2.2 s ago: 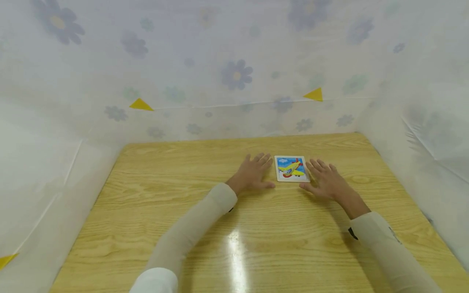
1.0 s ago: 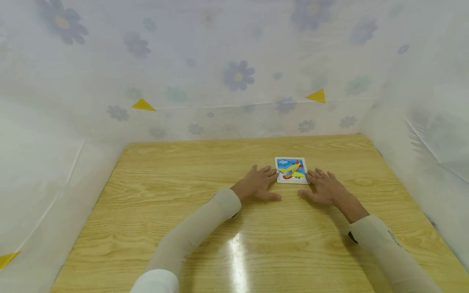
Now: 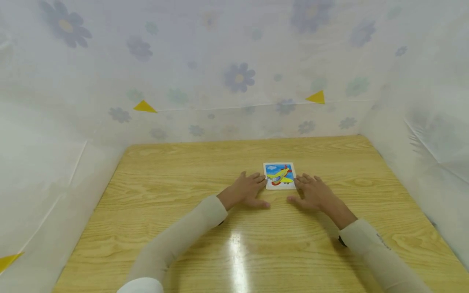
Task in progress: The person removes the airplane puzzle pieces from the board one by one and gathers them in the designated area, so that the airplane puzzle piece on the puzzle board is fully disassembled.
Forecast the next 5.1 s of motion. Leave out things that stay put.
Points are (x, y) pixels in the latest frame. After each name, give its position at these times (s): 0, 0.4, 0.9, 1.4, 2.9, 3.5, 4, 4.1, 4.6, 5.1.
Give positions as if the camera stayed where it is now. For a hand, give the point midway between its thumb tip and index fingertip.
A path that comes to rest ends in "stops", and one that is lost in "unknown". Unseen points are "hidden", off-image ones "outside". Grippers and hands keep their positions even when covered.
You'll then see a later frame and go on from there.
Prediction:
white airplane puzzle board: (280, 176) (275, 178) (272, 182) (271, 185) stops
blue puzzle piece with cloud: (270, 168) (266, 170) (263, 174) (261, 177) stops
blue sky puzzle piece: (279, 168) (275, 170) (271, 174) stops
puzzle piece with red airplane tail: (287, 168) (283, 170) (279, 174) stops
puzzle piece with yellow wing tip: (271, 176) (267, 179) (263, 182) (261, 185) stops
right hand: (293, 189) (289, 193) (286, 196) (285, 199) (274, 195) (269, 194) stops

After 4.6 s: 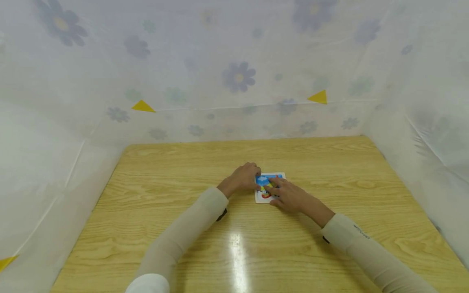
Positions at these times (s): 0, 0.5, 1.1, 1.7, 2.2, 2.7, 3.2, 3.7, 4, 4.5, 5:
blue puzzle piece with cloud: (262, 179) (262, 179) (262, 178) (262, 177) (262, 177) (256, 179) (243, 178) (231, 180) (225, 180) (221, 180) (220, 181)
left hand: (263, 182) (263, 182) (263, 182) (263, 177) (264, 173) (258, 173) (244, 173) (232, 174) (226, 174) (223, 175) (222, 176)

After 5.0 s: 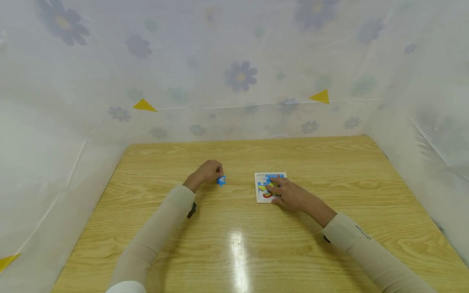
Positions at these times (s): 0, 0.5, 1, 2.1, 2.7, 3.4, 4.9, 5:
left hand: (223, 175) (223, 176) (225, 173) (254, 171) (263, 174) (268, 178) stops

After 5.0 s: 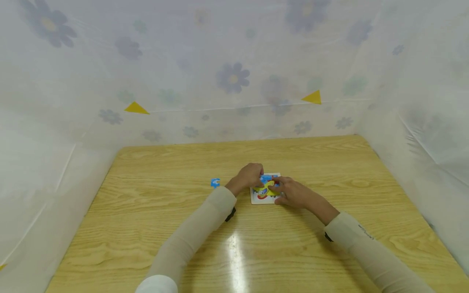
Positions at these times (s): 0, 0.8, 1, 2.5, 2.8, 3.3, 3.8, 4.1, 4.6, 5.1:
blue sky puzzle piece: (266, 178) (266, 177) (263, 178) (236, 181) (232, 181) stops
left hand: (265, 180) (264, 173) (263, 173) (235, 176) (232, 177) (230, 177) (226, 178) (226, 178) (227, 177) (232, 174)

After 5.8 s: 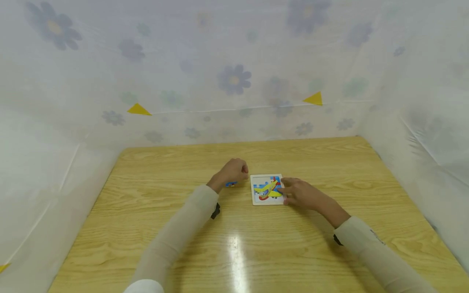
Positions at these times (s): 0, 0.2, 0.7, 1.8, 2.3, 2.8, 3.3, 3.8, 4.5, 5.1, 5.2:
puzzle piece with red airplane tail: (275, 180) (275, 180) (275, 180) (275, 180) (275, 181) (276, 179) (276, 178) (269, 179) (252, 180) (246, 181) (245, 182)
left hand: (250, 175) (255, 176) (266, 178) (275, 183) (275, 182) (276, 178) (277, 175) (272, 174) (252, 174) (246, 175) (245, 176)

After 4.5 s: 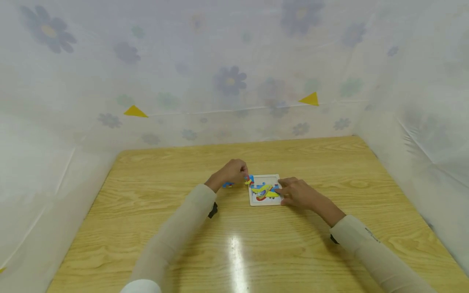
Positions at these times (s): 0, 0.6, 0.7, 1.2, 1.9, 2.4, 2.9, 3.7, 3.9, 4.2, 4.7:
left hand: (249, 175) (243, 176) (242, 176) (241, 179) (239, 177) (249, 180) (256, 187) (258, 190) (258, 190) (258, 190) (259, 184)
right hand: (280, 198) (280, 198) (280, 198) (280, 197) (281, 197) (276, 197) (271, 200) stops

